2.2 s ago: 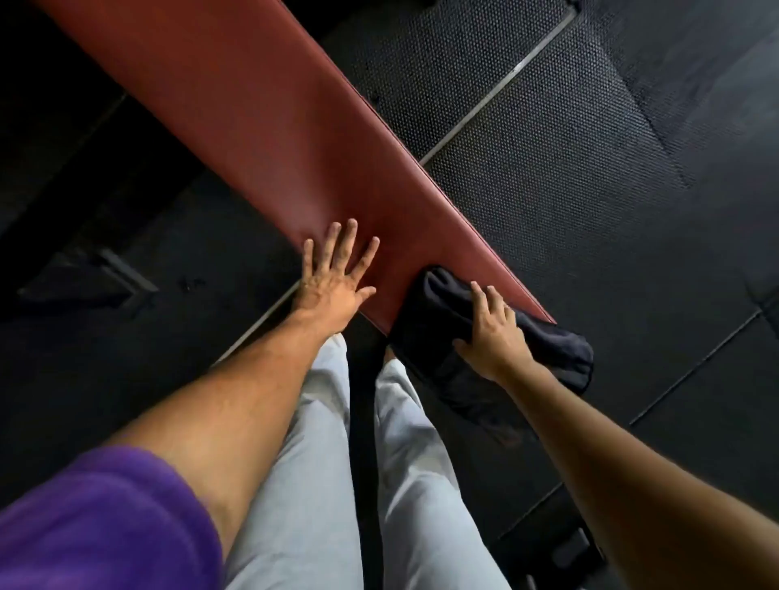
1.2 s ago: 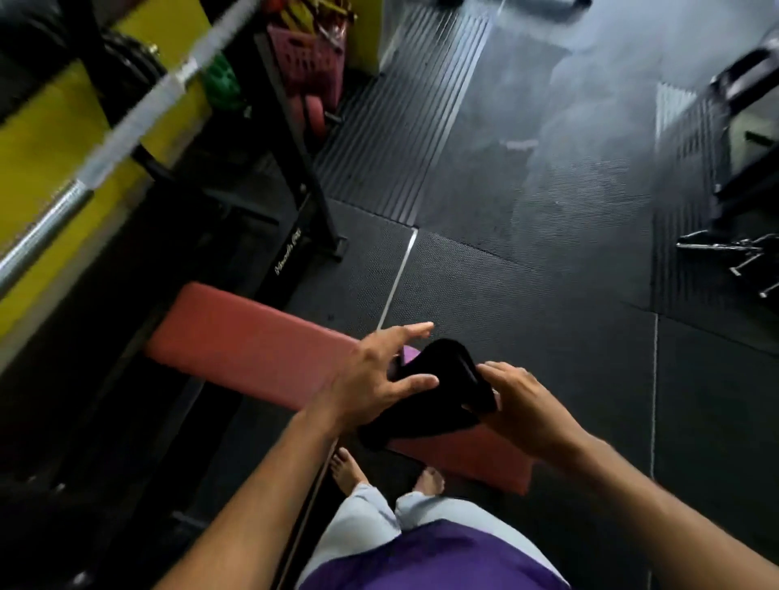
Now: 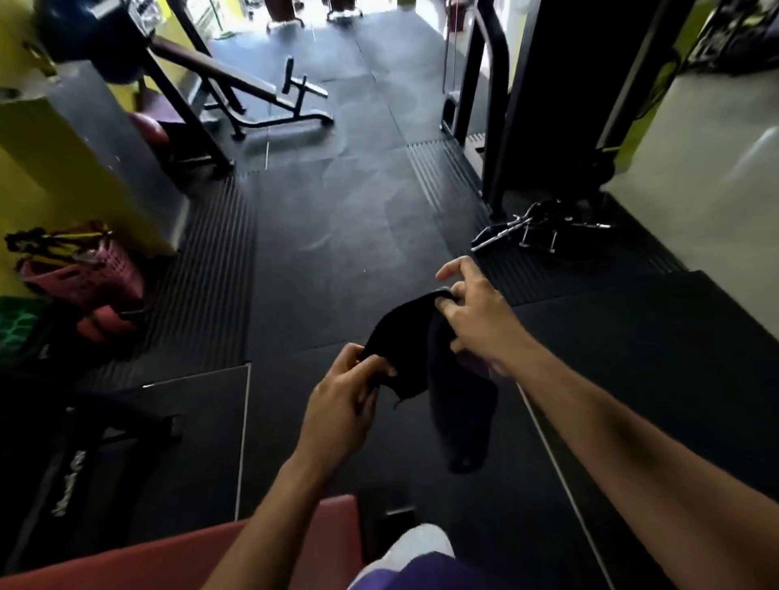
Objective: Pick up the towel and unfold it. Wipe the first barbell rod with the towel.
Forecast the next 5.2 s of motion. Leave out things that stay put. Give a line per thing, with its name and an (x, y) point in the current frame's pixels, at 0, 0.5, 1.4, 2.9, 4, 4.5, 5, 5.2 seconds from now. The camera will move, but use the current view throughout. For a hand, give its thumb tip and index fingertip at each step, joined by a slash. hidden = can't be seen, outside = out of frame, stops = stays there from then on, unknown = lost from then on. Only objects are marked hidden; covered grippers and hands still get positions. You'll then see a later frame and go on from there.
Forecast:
purple and black towel: (438, 371) (451, 275) (314, 197) outside outside outside outside outside
left hand: (382, 378)/(392, 372) (427, 295)/(424, 279) (270, 187)/(265, 188) outside outside outside outside outside
right hand: (443, 300)/(438, 281) (454, 243)/(442, 225) (333, 158)/(322, 145) (5, 140)/outside outside outside outside outside

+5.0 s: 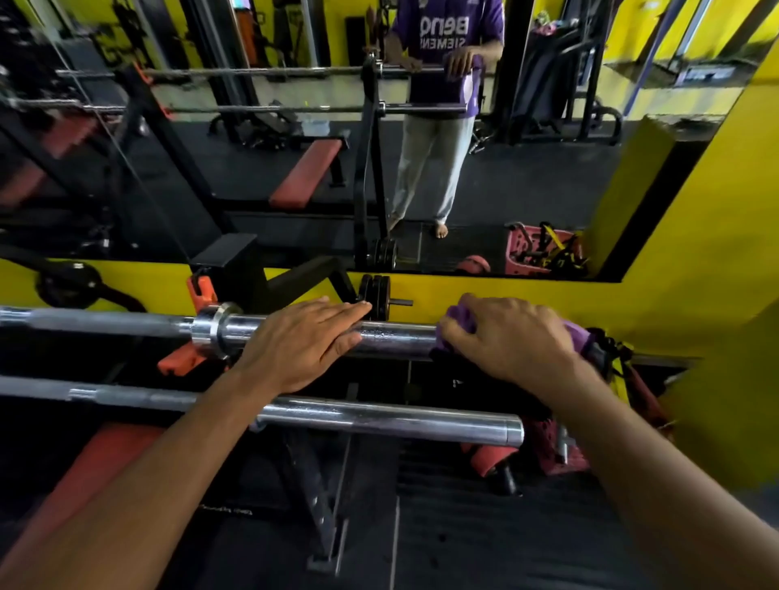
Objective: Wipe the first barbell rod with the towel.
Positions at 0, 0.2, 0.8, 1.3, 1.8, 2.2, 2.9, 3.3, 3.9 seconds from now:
purple and black towel: (509, 347) (507, 353) (480, 353) (472, 343) (461, 347) (407, 328) (351, 344) (367, 345) (338, 340)
left hand: (357, 331)/(362, 299) (357, 330)/(362, 298) (359, 331)/(366, 299) (359, 331)/(366, 301) (255, 324)/(262, 289) (227, 345)/(233, 289) (215, 329)/(234, 278) (212, 330)/(229, 276) (211, 331)/(227, 274)
right hand: (445, 319)/(466, 317) (460, 379)/(458, 325) (443, 393)/(447, 327) (414, 349)/(425, 314) (421, 324)/(417, 298) (371, 289)/(379, 280) (302, 346)/(320, 313) (302, 302)/(341, 303) (259, 307)/(310, 305)

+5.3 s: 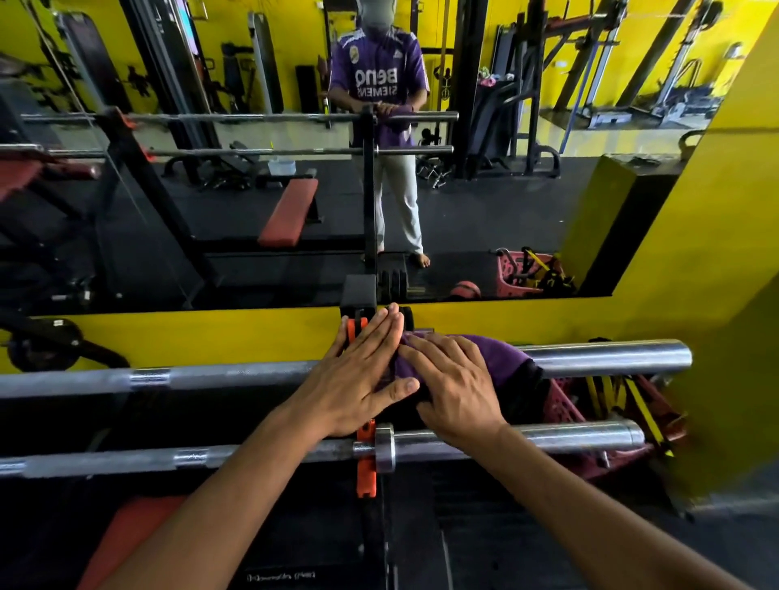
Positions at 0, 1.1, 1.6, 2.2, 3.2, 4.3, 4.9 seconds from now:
purple and black towel: (477, 371) (564, 536) (624, 512) (642, 354) (569, 341) (437, 347) (613, 412)
left hand: (414, 382)/(398, 313) (562, 465)/(553, 451) (582, 420)/(598, 375) (516, 372)/(528, 327) (443, 380)/(461, 337) (342, 387)/(361, 342) (345, 387)/(360, 339)
right hand: (414, 392)/(404, 353) (684, 458)/(599, 446) (668, 469)/(618, 459) (707, 376)/(661, 351) (609, 371)/(577, 338) (496, 374)/(468, 356) (678, 412)/(639, 395)

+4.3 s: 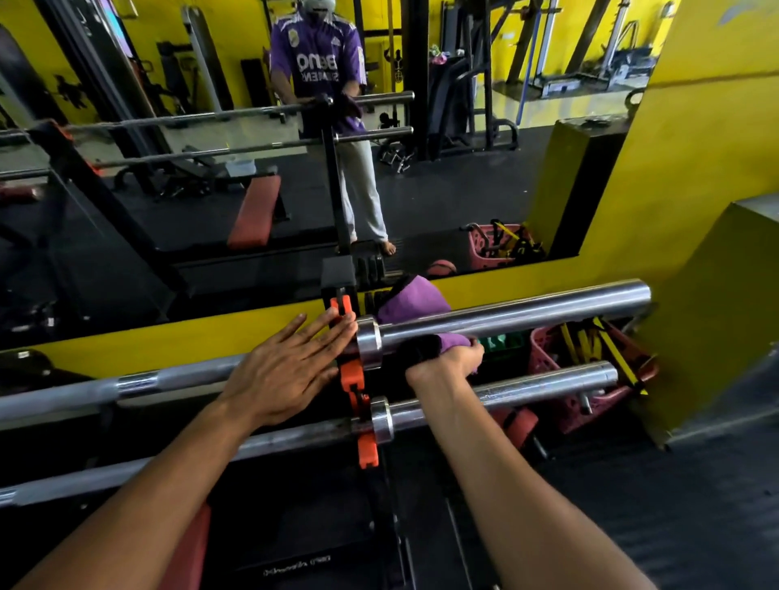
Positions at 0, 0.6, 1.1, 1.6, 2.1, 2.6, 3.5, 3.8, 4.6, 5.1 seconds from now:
purple and black towel: (420, 316) (587, 352) (583, 475) (497, 469) (372, 478) (381, 330) (385, 392) (374, 386) (331, 366) (325, 339)
left hand: (334, 365)/(346, 320) (336, 365)/(345, 317) (461, 480)/(468, 439) (433, 470)/(424, 433) (278, 540)/(259, 488) (232, 368)/(220, 331) (233, 370)/(225, 326) (232, 371)/(226, 327) (228, 382)/(233, 335) (195, 400)/(211, 349)
right hand: (478, 333)/(450, 320) (643, 343)/(608, 333) (640, 459)/(603, 452) (506, 419)/(493, 435) (374, 414)/(368, 426) (370, 360)/(357, 316) (364, 385)/(365, 392) unknown

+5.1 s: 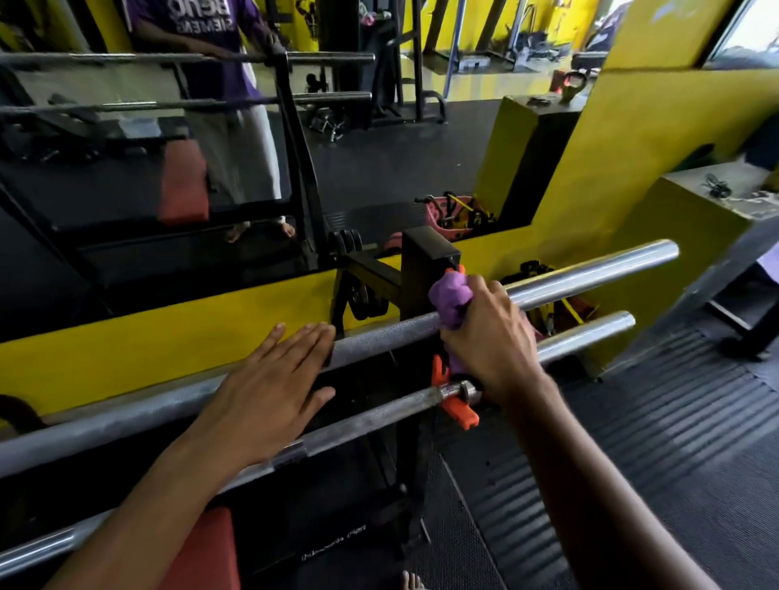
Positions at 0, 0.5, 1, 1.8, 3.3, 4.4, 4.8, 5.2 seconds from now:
purple and black towel: (458, 309) (493, 299) (468, 307) (348, 366) (316, 371) (305, 369) (389, 349) (311, 370)
left hand: (329, 387)/(320, 331) (266, 399)/(268, 334) (234, 407)/(258, 352) (176, 415)/(204, 365) (164, 416)/(192, 365) stops
right hand: (449, 324)/(465, 294) (475, 304)/(491, 299) (462, 317)/(474, 305) (346, 411)/(343, 346) (291, 371)/(300, 360) (367, 355)/(335, 357) (445, 342)/(412, 345) (383, 355)/(358, 359)

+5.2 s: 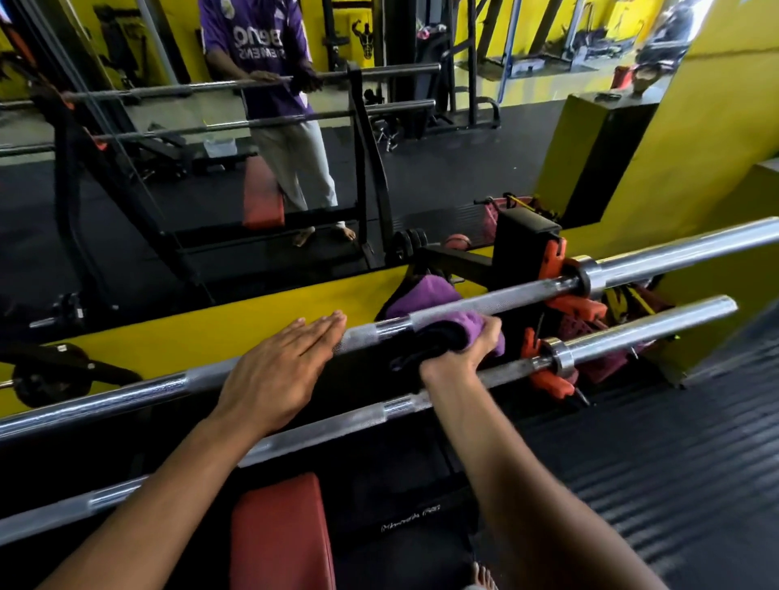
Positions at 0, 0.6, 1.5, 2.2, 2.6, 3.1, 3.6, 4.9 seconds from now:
purple and black towel: (436, 321) (442, 367) (293, 360) (394, 334) (228, 379) (386, 336) (250, 371) (357, 328)
left hand: (315, 357)/(335, 314) (321, 352)/(334, 314) (154, 362)/(140, 339) (149, 360)/(132, 338) (143, 367)/(136, 351) (145, 365)/(125, 332) (126, 370)/(106, 332) (33, 397)/outside
right hand: (498, 311)/(481, 310) (460, 330)/(437, 342) (268, 382)/(254, 346) (382, 354)/(351, 319) (217, 400)/(191, 364) (384, 359)/(341, 319) (233, 396)/(206, 355) (406, 328)/(366, 310)

